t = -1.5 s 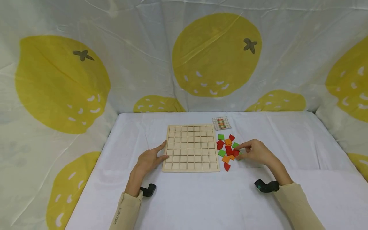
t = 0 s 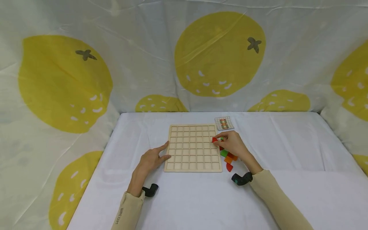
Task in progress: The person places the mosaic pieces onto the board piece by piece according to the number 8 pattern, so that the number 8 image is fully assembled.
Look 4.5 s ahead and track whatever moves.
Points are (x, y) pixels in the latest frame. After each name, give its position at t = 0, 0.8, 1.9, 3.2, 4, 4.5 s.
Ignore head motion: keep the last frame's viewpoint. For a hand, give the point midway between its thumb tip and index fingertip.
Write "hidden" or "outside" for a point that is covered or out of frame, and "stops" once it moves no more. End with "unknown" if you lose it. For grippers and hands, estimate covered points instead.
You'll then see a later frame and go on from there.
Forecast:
red quarter-circle tile: (214, 140) (202, 134) (199, 133) stops
orange square tile: hidden hidden hidden hidden (229, 143) (213, 138)
right hand: (210, 141) (198, 134) (196, 134) (227, 142) (227, 144) (210, 139)

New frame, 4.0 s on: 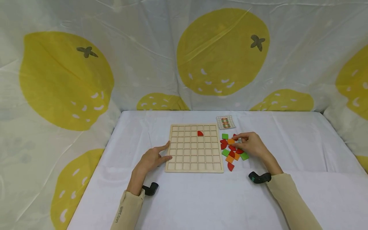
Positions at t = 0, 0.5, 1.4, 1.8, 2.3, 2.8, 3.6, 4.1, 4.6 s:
orange square tile: (231, 142) (215, 137) (196, 133) stops
right hand: (229, 143) (211, 138) (193, 133) (193, 133) (191, 133) (198, 134) (226, 140) stops

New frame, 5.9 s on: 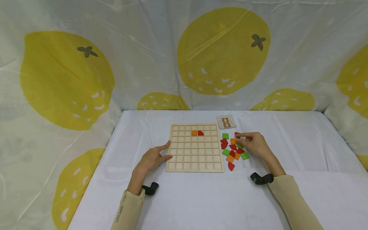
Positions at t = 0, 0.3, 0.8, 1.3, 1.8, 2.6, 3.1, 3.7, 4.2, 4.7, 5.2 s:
green square tile: (240, 146) (240, 145) (240, 142) (240, 141) (224, 140) (204, 138) stops
right hand: (233, 139) (235, 142) (238, 142) (239, 142) (222, 142) (201, 139) (200, 139) (198, 139) (199, 139) (204, 137) (226, 143)

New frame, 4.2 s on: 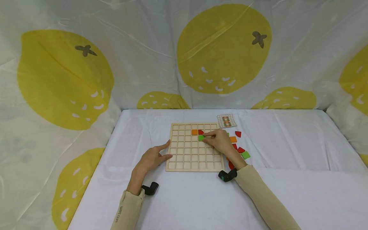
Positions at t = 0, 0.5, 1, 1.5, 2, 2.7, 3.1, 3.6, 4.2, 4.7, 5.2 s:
red quarter-circle tile: (235, 146) (235, 146) (235, 146) (235, 146) (232, 143) (230, 145) (229, 144) (227, 145) (226, 145) (211, 146) (203, 145)
right hand: (199, 138) (204, 137) (226, 143) (233, 147) (229, 145) (226, 147) (224, 145) (222, 145) (222, 145) (207, 147) (200, 144)

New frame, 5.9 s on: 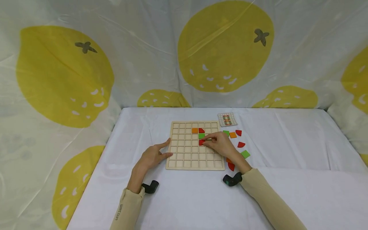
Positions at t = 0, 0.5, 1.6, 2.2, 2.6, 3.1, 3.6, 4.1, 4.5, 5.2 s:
orange square tile: (233, 135) (233, 135) (233, 135) (231, 137) (224, 136) (201, 141) (197, 143) stops
right hand: (198, 142) (202, 140) (230, 135) (230, 138) (223, 137) (199, 143) (194, 143) (192, 143) (191, 143) (205, 138)

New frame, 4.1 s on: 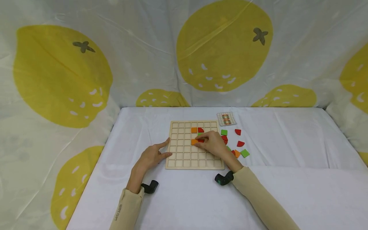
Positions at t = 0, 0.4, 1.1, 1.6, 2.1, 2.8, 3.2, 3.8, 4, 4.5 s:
red quarter-circle tile: (224, 138) (224, 138) (224, 138) (224, 138) (224, 137) (225, 138) (225, 137) (193, 142) (188, 141) (187, 142)
right hand: (191, 142) (191, 142) (204, 138) (224, 133) (223, 138) (223, 140) (222, 139) (190, 144) (185, 144) (184, 143)

